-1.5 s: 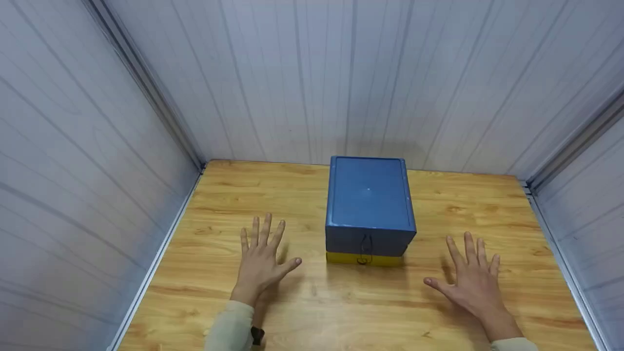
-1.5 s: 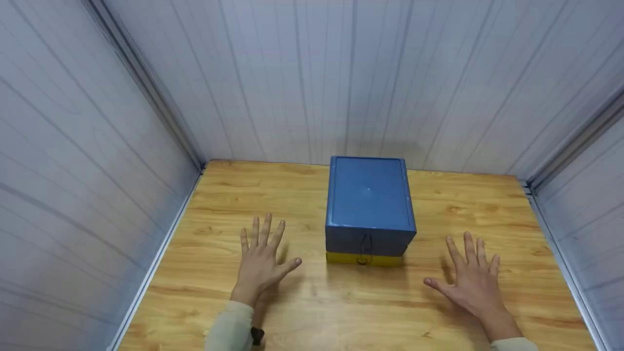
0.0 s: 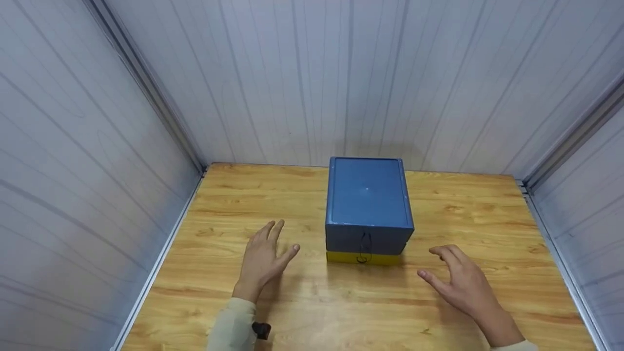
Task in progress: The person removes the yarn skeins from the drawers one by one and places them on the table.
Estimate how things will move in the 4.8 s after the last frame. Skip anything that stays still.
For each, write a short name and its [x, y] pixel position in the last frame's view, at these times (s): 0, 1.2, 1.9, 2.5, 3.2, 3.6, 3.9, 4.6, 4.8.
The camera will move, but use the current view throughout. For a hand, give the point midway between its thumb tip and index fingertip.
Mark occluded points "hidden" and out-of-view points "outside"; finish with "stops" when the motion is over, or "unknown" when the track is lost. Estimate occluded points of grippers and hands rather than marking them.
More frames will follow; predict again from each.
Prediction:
blue plastic drawer: [368, 241] [368, 241] [368, 241] [368, 241] [368, 239] [368, 241] [369, 245] [370, 261] [371, 267]
left hand: [287, 231] [300, 222] [312, 210] [322, 204] stops
right hand: [420, 260] [389, 258] [376, 252] [366, 247] [361, 246] [363, 251] [364, 258] [366, 278] [367, 284]

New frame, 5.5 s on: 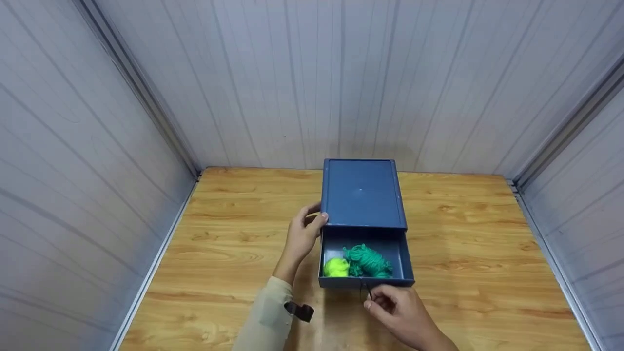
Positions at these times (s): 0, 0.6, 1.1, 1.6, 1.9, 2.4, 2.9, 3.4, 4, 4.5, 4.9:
dark green yarn skein: [368, 261] [368, 261] [368, 261] [368, 261] [368, 261] [368, 261] [363, 258] [362, 258] [367, 252] [386, 239] [414, 230]
right hand: [363, 301] [364, 307] [372, 310] [380, 296] [374, 281] [365, 260] [359, 263] [357, 264] [365, 254] [387, 242] [413, 231]

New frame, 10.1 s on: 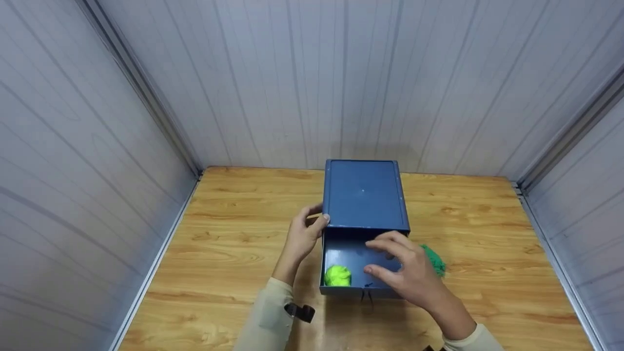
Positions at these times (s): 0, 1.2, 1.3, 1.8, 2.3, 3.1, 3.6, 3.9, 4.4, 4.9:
neon yellow yarn skein: [337, 276] [337, 276] [337, 276] [337, 274] [340, 271] [356, 257] [369, 251] [381, 248] [407, 244] [427, 237]
right hand: [360, 256] [333, 271] [333, 272] [334, 273] [338, 271] [353, 257] [366, 251] [377, 249] [404, 242] [425, 235]

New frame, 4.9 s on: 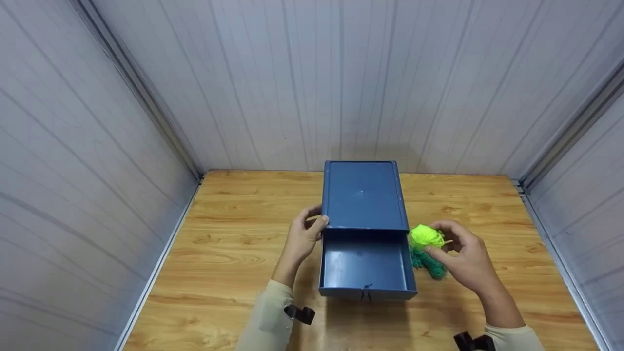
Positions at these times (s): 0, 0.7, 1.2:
neon yellow yarn skein: [426, 237] [449, 241] [457, 254]
right hand: [424, 235] [445, 238] [453, 250]

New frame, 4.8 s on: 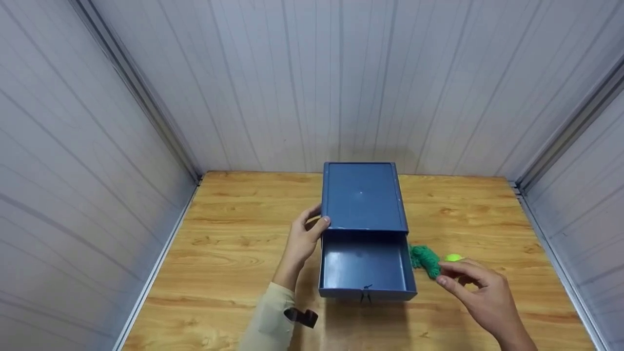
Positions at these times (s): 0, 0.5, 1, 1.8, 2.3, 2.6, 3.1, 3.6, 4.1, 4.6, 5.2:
blue plastic drawer: [367, 293] [367, 293] [367, 293] [368, 293] [369, 288] [369, 280] [367, 266] [365, 250] [364, 243] stops
right hand: [435, 268] [413, 286] [389, 308] [363, 312] [364, 306] [364, 297] [362, 281] [359, 267] [359, 254] [357, 251] [361, 262]

